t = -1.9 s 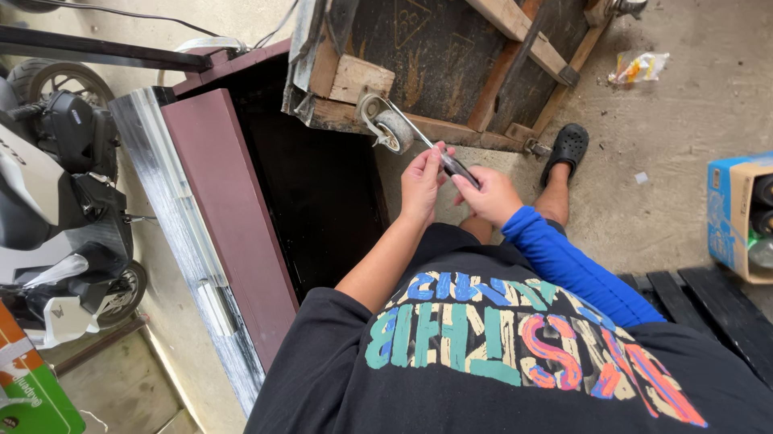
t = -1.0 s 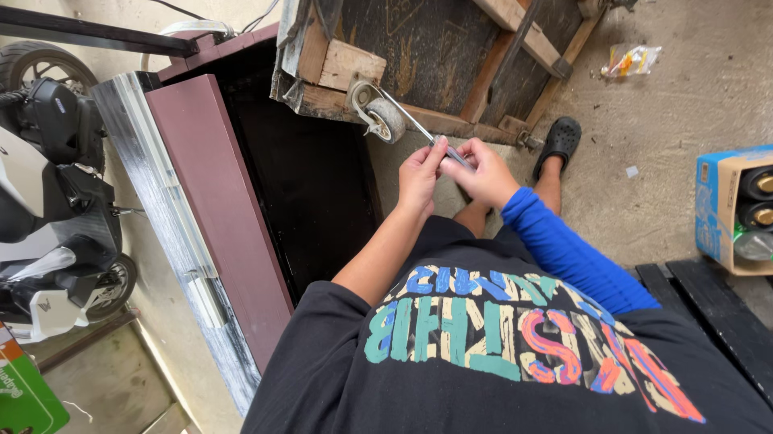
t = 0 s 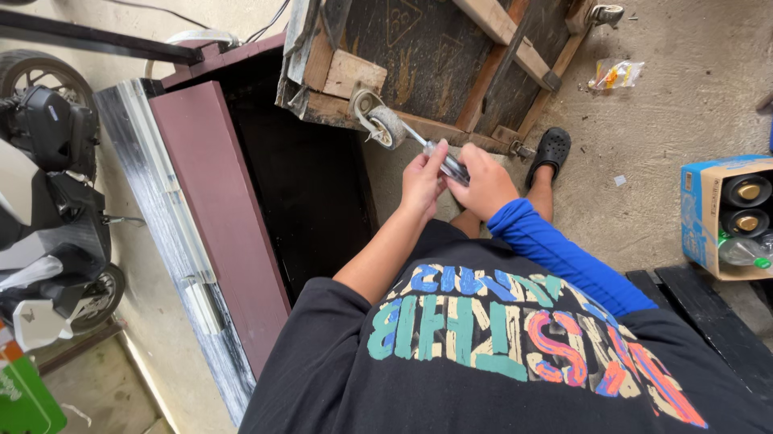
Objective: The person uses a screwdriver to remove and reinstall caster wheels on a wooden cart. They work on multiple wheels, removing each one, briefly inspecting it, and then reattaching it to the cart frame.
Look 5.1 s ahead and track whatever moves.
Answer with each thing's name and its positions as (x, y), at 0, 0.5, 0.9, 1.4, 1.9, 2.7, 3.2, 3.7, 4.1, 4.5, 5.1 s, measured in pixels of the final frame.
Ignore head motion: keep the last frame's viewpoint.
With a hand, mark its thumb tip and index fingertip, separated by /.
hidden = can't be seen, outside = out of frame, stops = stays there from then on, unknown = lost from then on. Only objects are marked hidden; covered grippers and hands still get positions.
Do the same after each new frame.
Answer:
screwdriver with black and clear handle: (430, 148) (430, 168) (428, 158) (426, 156) (424, 160) (430, 156) (428, 157) (429, 153) (428, 157) (421, 168) (415, 172)
left hand: (443, 145)/(446, 152) (444, 172)/(450, 172) (436, 159)/(444, 160) (438, 159)/(444, 165) (435, 160)/(438, 168) (426, 159)/(435, 156) (433, 164)/(441, 157) (438, 163)/(433, 157) (437, 166)/(434, 158) (430, 166)/(420, 164) (417, 171)/(426, 171)
right hand: (450, 181)/(464, 162) (438, 133)/(442, 134) (438, 162)/(433, 167) (446, 164)/(433, 165) (446, 163)/(430, 173) (452, 177)/(446, 193) (451, 184)/(451, 193) (448, 184)/(456, 181) (452, 180)/(449, 186) (423, 102)/(427, 116) (379, 97)/(382, 98)

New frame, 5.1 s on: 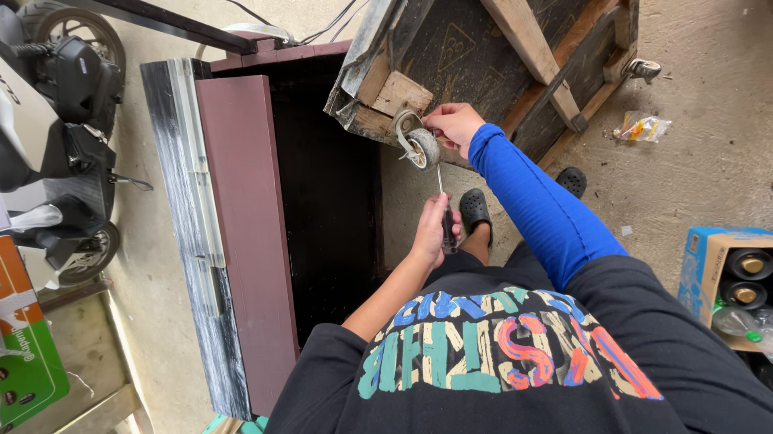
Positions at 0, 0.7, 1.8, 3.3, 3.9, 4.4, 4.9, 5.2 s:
screwdriver with black and clear handle: (442, 197) (446, 216) (498, 200) outside outside outside outside outside
left hand: (445, 196)/(453, 197) (453, 217)/(453, 222) (504, 206)/(497, 212) outside/(640, 2) outside outside outside outside
right hand: (420, 119)/(423, 121) (424, 117)/(423, 122) (627, 198)/(624, 193) outside outside outside outside outside

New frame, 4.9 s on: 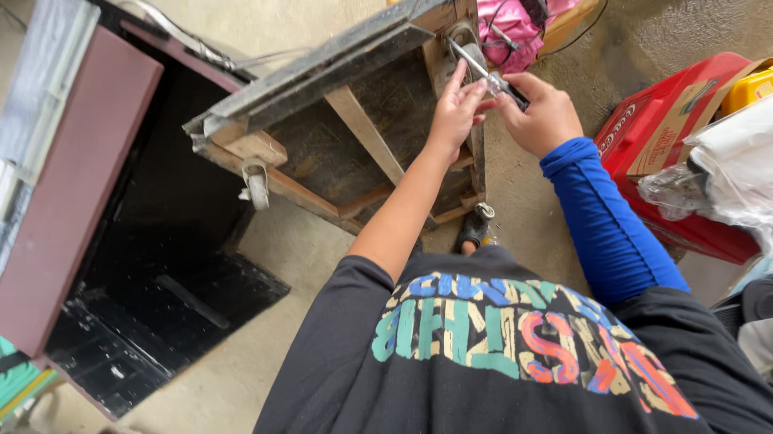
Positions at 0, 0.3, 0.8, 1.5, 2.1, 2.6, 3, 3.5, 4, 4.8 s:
screwdriver with black and clear handle: (490, 80) (499, 68) (503, 60) (503, 62) (503, 42) (505, 46) (504, 50) (514, 47) (507, 55) (518, 42)
left hand: (486, 77)/(464, 51) (502, 69)/(470, 48) (511, 62)/(474, 45) (506, 68)/(473, 49) (509, 41)/(490, 33) (500, 28)/(502, 31) (499, 39)/(503, 38) (511, 25)/(514, 42) (504, 34)/(510, 59) (518, 27)/(516, 50)
right hand: (499, 96)/(506, 77) (513, 84)/(517, 63) (527, 65)/(518, 67) (522, 74)/(519, 62) (522, 42)/(521, 52) (522, 64)/(527, 43) (515, 71)/(525, 69) (520, 51)/(532, 62) (533, 75)/(545, 48) (531, 58)/(552, 60)

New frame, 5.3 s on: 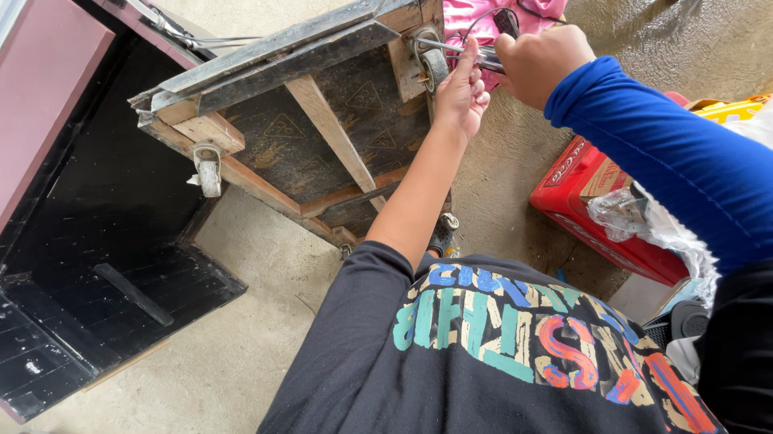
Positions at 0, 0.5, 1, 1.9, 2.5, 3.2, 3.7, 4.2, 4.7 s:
left hand: (470, 32)/(474, 56) (466, 35)/(469, 58) (466, 30)/(468, 59) (468, 29)/(470, 55) (471, 32)/(474, 57) (470, 39)/(476, 56) (474, 39)/(478, 58) (472, 38)/(478, 55) (411, 43)/(421, 61)
right hand: (496, 72)/(517, 53) (501, 71)/(509, 51) (483, 76)/(505, 63) (497, 63)/(513, 65) (495, 73)/(513, 76) (499, 64)/(512, 80) (501, 73)/(528, 82) (494, 89)/(525, 51) (509, 83)/(502, 65)

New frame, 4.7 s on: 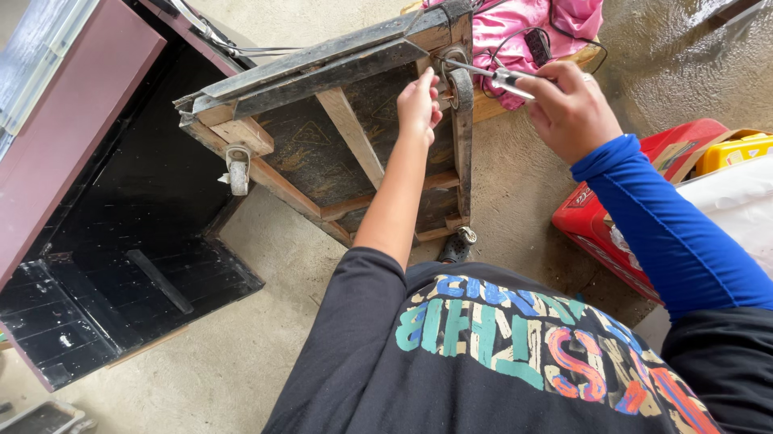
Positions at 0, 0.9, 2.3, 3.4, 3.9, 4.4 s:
screwdriver with black and clear handle: (495, 77) (526, 155) (460, 124) (454, 101) (450, 93) (443, 82)
left hand: (438, 62)/(447, 79) (443, 37)/(446, 64) (446, 107)/(449, 104) (462, 108)/(455, 74) (459, 101)/(452, 70) (442, 64)/(461, 87)
right hand: (531, 105)/(524, 88) (554, 187)/(560, 170) (463, 160)/(485, 144) (453, 112)/(462, 95) (452, 102)/(462, 88) (455, 100)/(461, 76)

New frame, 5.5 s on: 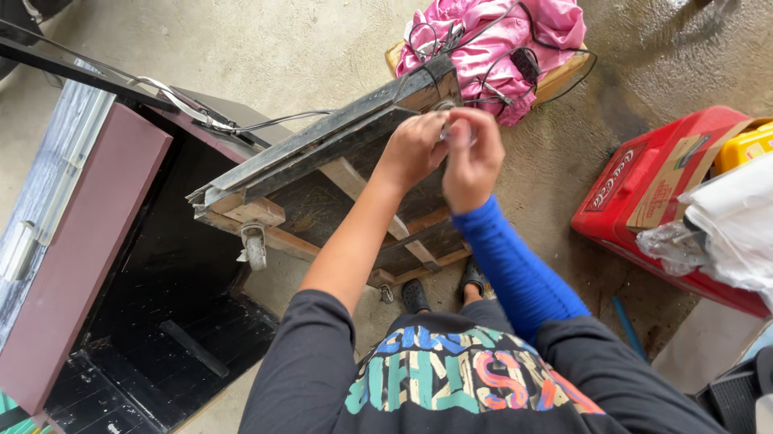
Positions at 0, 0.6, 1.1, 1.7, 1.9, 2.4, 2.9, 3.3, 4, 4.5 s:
screwdriver with black and clear handle: (447, 133) (458, 148) (460, 146) (461, 143) (462, 142) (458, 157) hidden hidden hidden (444, 151)
left hand: (448, 136)/(450, 115) (448, 142)/(449, 127) (451, 147)/(447, 128) (459, 151)/(448, 127) (450, 146)/(443, 127) (452, 145)/(450, 129) stops
right hand: (445, 126)/(448, 127) (441, 128)/(444, 142) (426, 159)/(442, 159) (431, 152)/(448, 155) (441, 145)/(448, 144) (431, 157)/(445, 165) (431, 168)/(450, 173) (425, 166)/(441, 165) (419, 171)/(434, 166) (425, 172)/(443, 174)

